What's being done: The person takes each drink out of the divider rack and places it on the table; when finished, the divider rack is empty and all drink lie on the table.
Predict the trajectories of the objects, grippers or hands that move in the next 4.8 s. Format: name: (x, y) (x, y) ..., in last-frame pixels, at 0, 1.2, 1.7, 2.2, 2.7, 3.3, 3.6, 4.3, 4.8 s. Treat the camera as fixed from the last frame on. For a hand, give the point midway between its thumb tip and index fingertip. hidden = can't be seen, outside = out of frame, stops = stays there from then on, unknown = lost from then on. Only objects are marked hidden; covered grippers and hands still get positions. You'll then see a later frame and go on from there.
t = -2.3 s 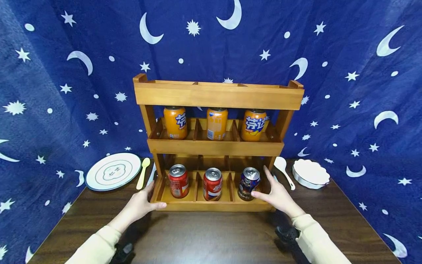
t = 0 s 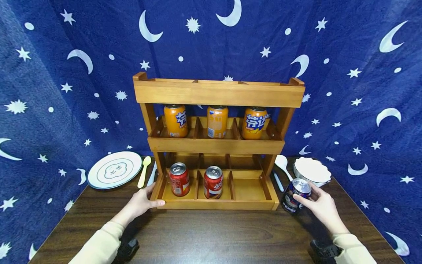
red soda can: (213, 183) (213, 182) (214, 182) (236, 180) (292, 192) (333, 203) (323, 200) stops
right hand: (301, 190) (217, 176) (209, 179) (236, 177) (300, 189) (342, 197) (332, 195) (330, 192) (311, 173)

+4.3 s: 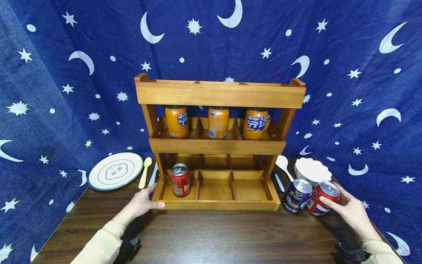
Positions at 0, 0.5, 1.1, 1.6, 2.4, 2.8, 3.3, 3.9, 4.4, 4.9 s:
red soda can: (181, 180) (181, 180) (181, 180) (181, 180) (184, 179) (196, 174) (243, 183) (314, 211) (362, 214) (349, 203)
right hand: (331, 192) (313, 174) (225, 167) (180, 168) (176, 173) (195, 169) (245, 177) (324, 207) (372, 209) (358, 197)

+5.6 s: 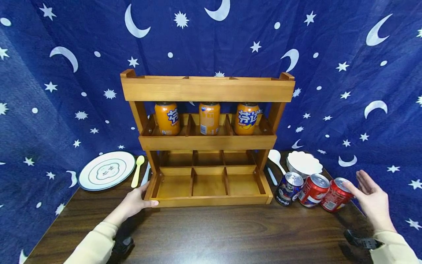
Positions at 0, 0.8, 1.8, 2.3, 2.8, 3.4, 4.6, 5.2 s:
orange Fanta can: (246, 119) (246, 119) (251, 118) (275, 130) (300, 188) (299, 217) stops
right hand: (357, 178) (262, 110) (252, 112) (283, 127) (311, 182) (309, 211) (297, 176) (223, 116)

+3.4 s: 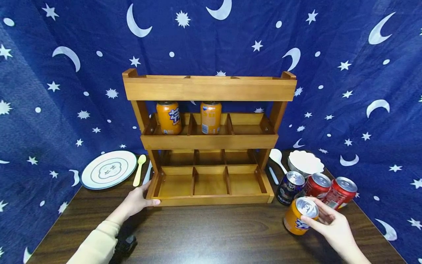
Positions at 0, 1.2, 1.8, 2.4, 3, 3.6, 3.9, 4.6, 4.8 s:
orange Fanta can: (211, 118) (211, 118) (211, 118) (209, 118) (218, 118) (288, 150) (326, 180) (329, 213) (327, 214)
right hand: (310, 211) (299, 175) (225, 115) (204, 109) (217, 116) (294, 145) (337, 175) (339, 209) (337, 210)

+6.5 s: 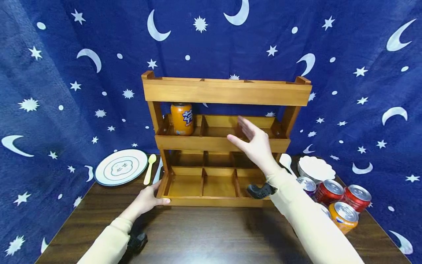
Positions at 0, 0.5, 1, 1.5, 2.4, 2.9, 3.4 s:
orange Fanta can: (182, 119) (181, 119) (183, 119) (195, 120) (329, 169) (392, 209) (379, 225)
right hand: (233, 126) (182, 105) (173, 110) (194, 117) (340, 165) (405, 205) (393, 221)

